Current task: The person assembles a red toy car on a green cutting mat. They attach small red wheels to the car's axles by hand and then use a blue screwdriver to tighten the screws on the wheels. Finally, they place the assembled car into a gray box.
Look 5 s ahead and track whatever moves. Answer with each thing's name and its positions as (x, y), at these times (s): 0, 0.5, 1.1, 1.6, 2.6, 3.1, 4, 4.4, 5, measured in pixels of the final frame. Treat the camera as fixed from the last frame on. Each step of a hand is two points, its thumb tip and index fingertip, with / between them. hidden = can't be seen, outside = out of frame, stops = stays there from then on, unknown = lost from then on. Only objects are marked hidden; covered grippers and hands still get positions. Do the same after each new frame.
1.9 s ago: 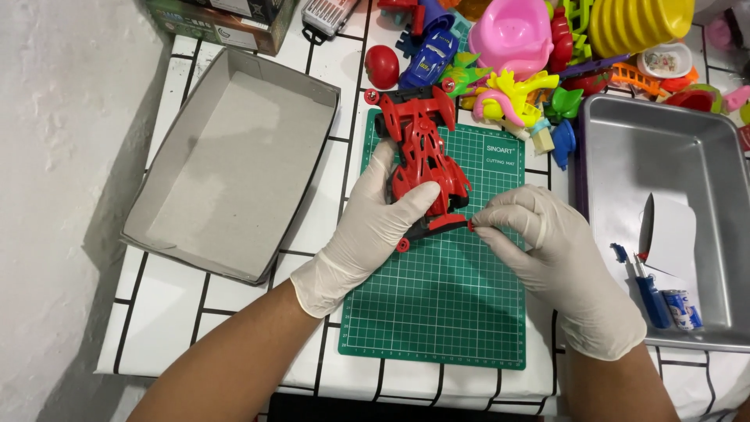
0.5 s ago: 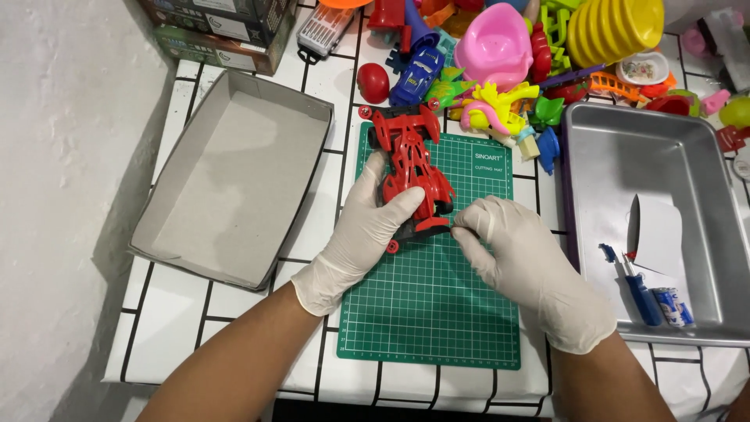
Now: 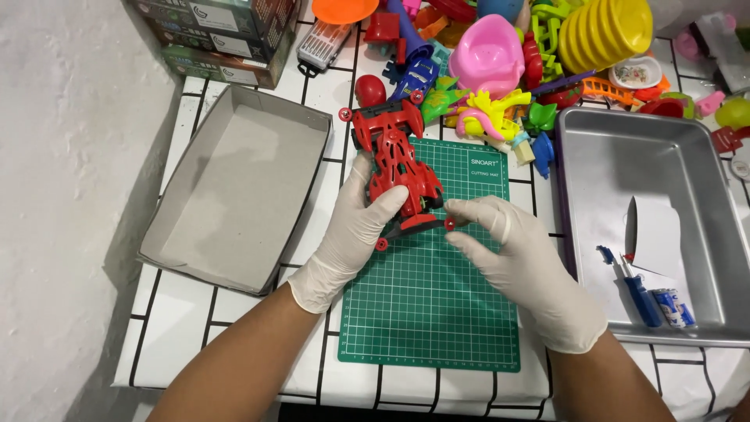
red toy car: (395, 168) (391, 165) (384, 155) (396, 165) (439, 207) (441, 213) (442, 211) (442, 201) (429, 189)
sticker sheet with white backing: (654, 238) (654, 238) (654, 238) (654, 238) (611, 213) (738, 210) (605, 194) stops
left hand: (409, 180)/(389, 135) (408, 178)/(383, 129) (397, 162)/(373, 120) (404, 169)/(389, 138) (445, 219)/(434, 190) (443, 225)/(417, 202) (447, 223)/(436, 220) (444, 212)/(434, 198) (430, 201)/(420, 188)
right hand: (449, 236)/(446, 209) (445, 228)/(443, 212) (435, 239)/(444, 196) (469, 211)/(484, 212) (630, 245)/(636, 208) outside (652, 251)/(642, 245) (654, 250)/(643, 244) (667, 239)/(655, 236)

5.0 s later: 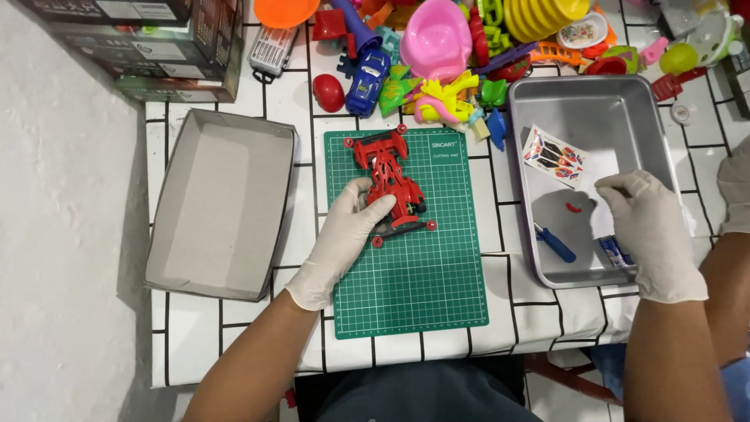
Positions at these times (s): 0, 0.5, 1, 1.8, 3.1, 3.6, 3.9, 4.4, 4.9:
left hand: (391, 196)/(383, 181) (397, 197)/(387, 182) (404, 207)/(382, 185) (406, 209)/(382, 185) (408, 212)/(380, 182) (408, 213)/(382, 183) (404, 208)/(379, 177) (408, 212)/(383, 180) (409, 214)/(384, 178)
right hand: (608, 192)/(599, 190) (438, 245)/(436, 239) (413, 239)/(411, 235) (409, 241)/(407, 237) (405, 242)/(406, 239) (402, 244)/(407, 239) (408, 242)/(408, 237) stops

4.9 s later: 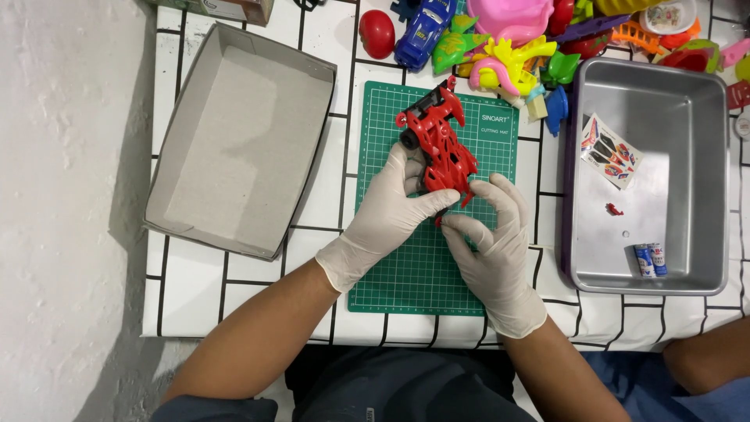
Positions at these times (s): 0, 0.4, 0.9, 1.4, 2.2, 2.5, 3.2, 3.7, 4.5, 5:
red toy car: (439, 145) (441, 148) (440, 146) (435, 145) (446, 177) (440, 184) (442, 194) (439, 217) (447, 234) (448, 169)
left hand: (463, 191)/(435, 145) (462, 194)/(435, 149) (463, 193)/(434, 148) (461, 190)/(433, 145) (449, 200)/(428, 181) (433, 193)/(420, 186) (433, 173)/(442, 165) (427, 164)/(436, 152) (449, 246)/(445, 241) (407, 199)/(413, 198)
right hand: (444, 218)/(446, 218) (444, 218)/(448, 218) (442, 218)/(443, 220) (443, 216)/(444, 219) (451, 231)/(452, 200) (448, 227)/(441, 205) (439, 238)/(446, 204) (422, 270)/(446, 227) (439, 288)/(445, 244) (437, 238)/(457, 200)

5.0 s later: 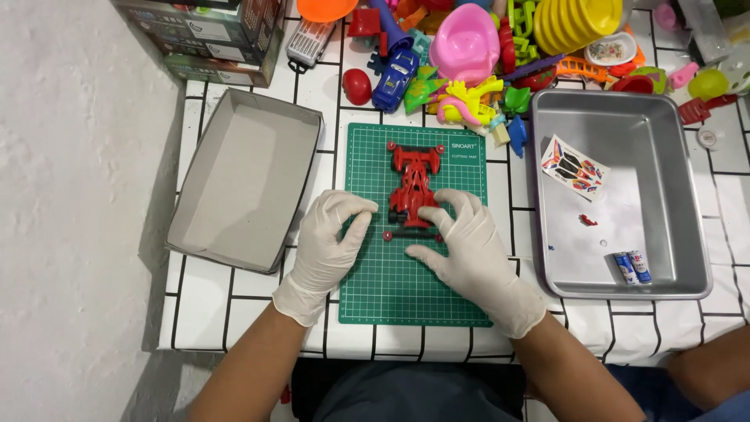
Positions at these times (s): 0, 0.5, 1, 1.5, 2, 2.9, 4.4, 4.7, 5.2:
red toy car: (414, 189) (412, 181) (416, 212) (415, 207) (427, 187) (424, 198) (424, 197) (422, 193) (423, 205)
blue screwdriver: hidden hidden hidden hidden hidden hidden hidden (625, 219) (640, 163)
left hand: (369, 211)/(375, 211) (369, 209)/(375, 216) (398, 207)/(388, 219) (410, 212)/(396, 210) (431, 183)/(424, 173) (430, 198)/(431, 186) (422, 196)/(433, 186) (423, 200)/(431, 180) (430, 220)/(436, 182)
right hand: (409, 250)/(424, 215) (405, 253)/(412, 210) (450, 235)/(453, 216) (428, 236)/(437, 213) (442, 220)/(450, 187) (603, 236)/(600, 220) (611, 256)/(599, 239) (619, 229)/(638, 221) (648, 171)/(666, 151)

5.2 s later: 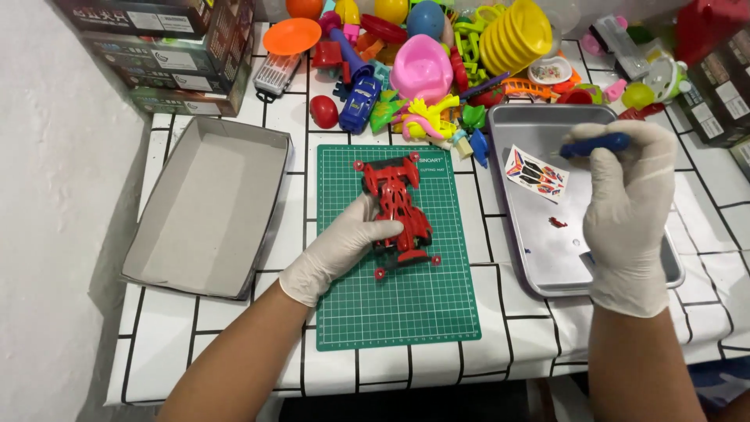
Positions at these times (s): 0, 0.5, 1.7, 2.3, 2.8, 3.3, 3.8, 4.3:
red toy car: (396, 212) (398, 225) (397, 228) (405, 247) (404, 250) (404, 249) (404, 249) (353, 182)
blue screwdriver: (592, 145) (474, 154) (455, 165) (441, 171) (427, 175) (428, 172) (426, 172) (443, 183)
left hand: (404, 224)/(408, 190) (410, 230)/(415, 221) (407, 232)/(413, 225) (412, 241)/(432, 232) (413, 246)/(424, 246) (413, 247)/(426, 243) (413, 246)/(425, 245) (358, 173)/(370, 171)
right hand: (601, 153)/(612, 130) (468, 157)/(497, 127) (458, 175)/(482, 139) (445, 181)/(464, 147) (432, 185)/(445, 152) (434, 184)/(451, 144) (425, 183)/(444, 141) (445, 196)/(471, 153)

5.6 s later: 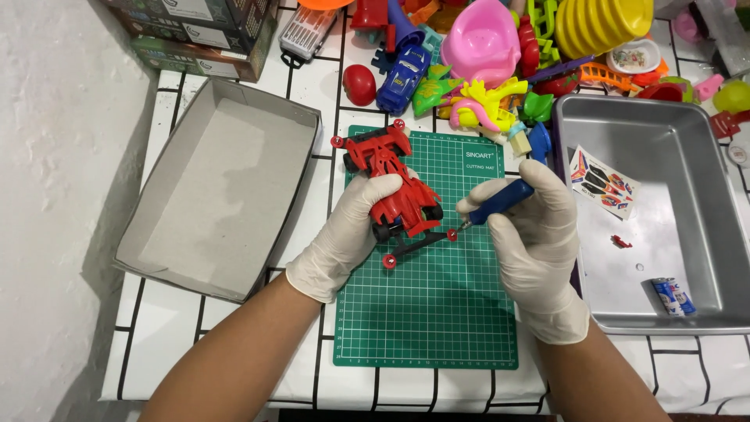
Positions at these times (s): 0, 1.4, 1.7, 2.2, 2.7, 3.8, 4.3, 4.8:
red toy car: (391, 186) (397, 188) (398, 187) (398, 187) (404, 193) (431, 211) (439, 221) (422, 242)
blue screwdriver: (496, 204) (443, 249) (436, 254) (441, 266) (487, 204) (669, 229) (702, 290) (702, 290)
left hand: (398, 176)/(415, 174) (401, 172)/(413, 178) (401, 171)/(411, 177) (403, 172)/(414, 179) (419, 186)/(419, 171) (432, 210)/(428, 190) (465, 229)/(445, 192) (233, 177)/(201, 129)
right hand: (494, 218)/(526, 170) (447, 264)/(479, 226) (452, 267)/(473, 232) (441, 277)/(455, 243) (483, 210)/(489, 182) (649, 220)/(672, 208) (445, 250)/(453, 221) (439, 262)/(438, 232)

